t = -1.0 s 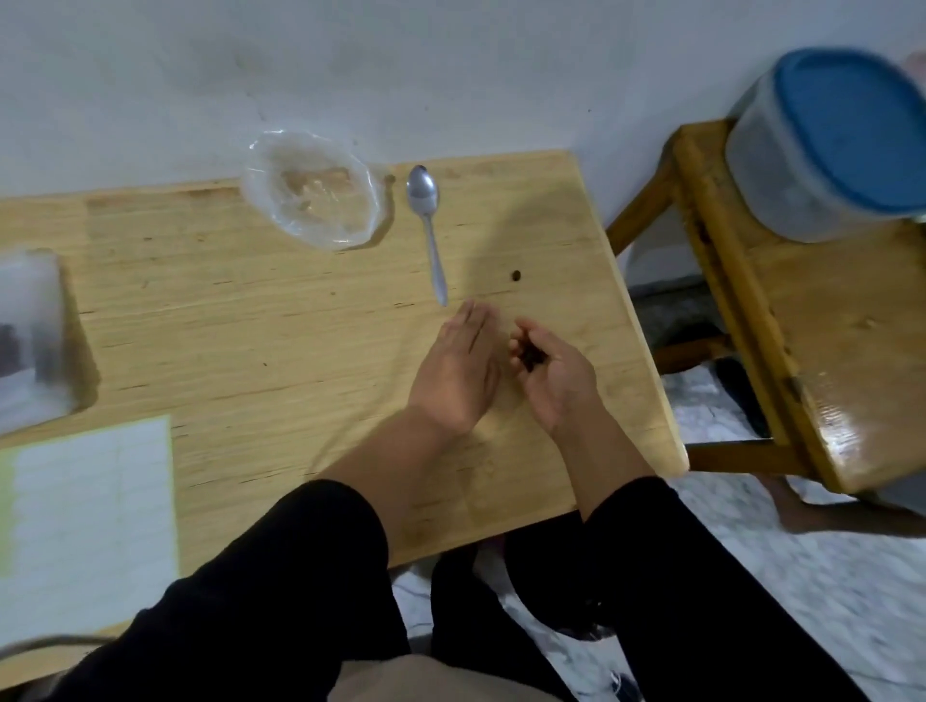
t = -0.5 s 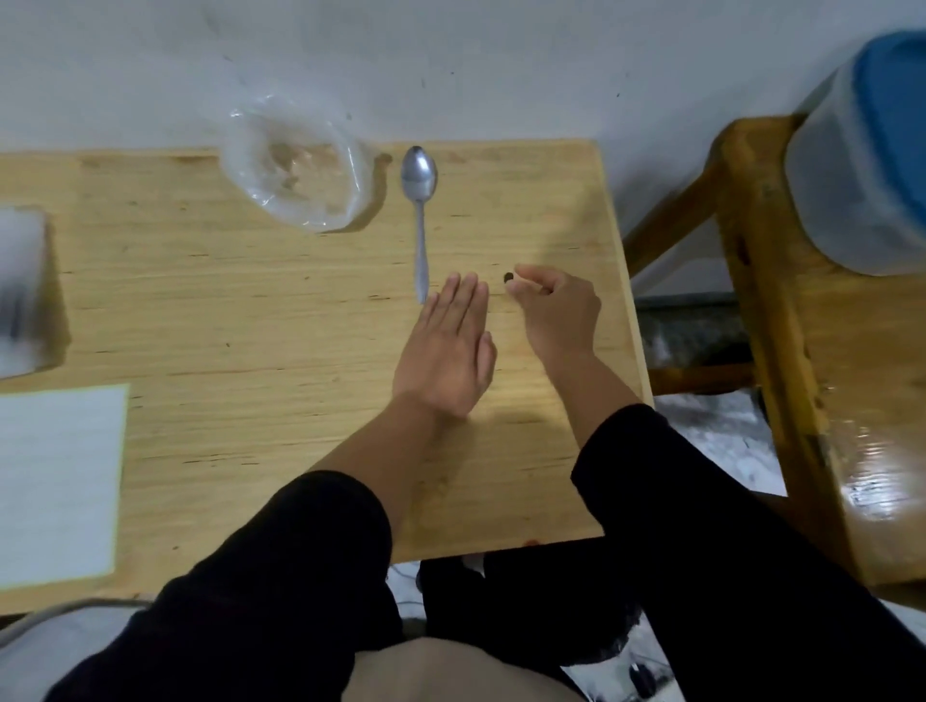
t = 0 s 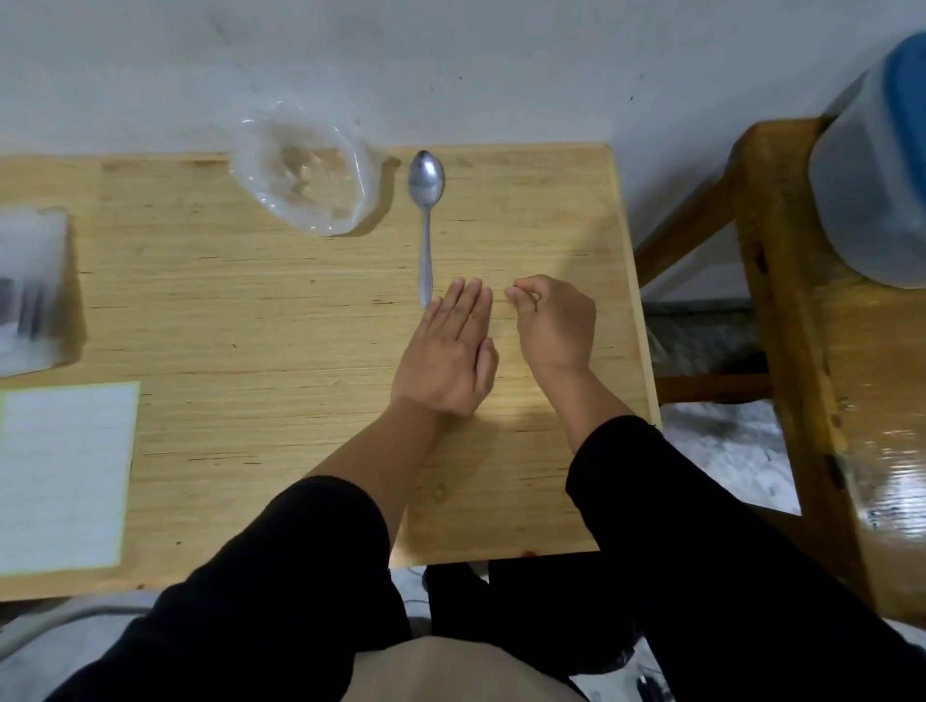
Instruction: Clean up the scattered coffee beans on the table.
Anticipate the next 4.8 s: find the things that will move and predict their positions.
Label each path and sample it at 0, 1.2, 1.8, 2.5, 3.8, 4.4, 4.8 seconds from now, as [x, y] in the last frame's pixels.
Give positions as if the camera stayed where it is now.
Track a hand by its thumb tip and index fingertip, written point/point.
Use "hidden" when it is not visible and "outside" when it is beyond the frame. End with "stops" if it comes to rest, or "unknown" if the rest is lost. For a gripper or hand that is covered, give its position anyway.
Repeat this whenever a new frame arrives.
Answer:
clear plastic bag with rolled rim: [305, 171] [305, 171] [305, 171] [305, 171] [330, 172] [366, 195] [566, 348]
left hand: [489, 337]/[481, 291] [582, 532]/[601, 471] [589, 525]/[614, 472] [461, 370]/[458, 295] [250, 259]/[251, 212] [300, 306]/[312, 259] [460, 466]/[483, 407]
right hand: [515, 279]/[517, 278] [637, 603]/[624, 594] [629, 635]/[674, 618] [573, 454]/[609, 414] [341, 230]/[351, 220] [375, 265]/[389, 258] [560, 442]/[575, 435]

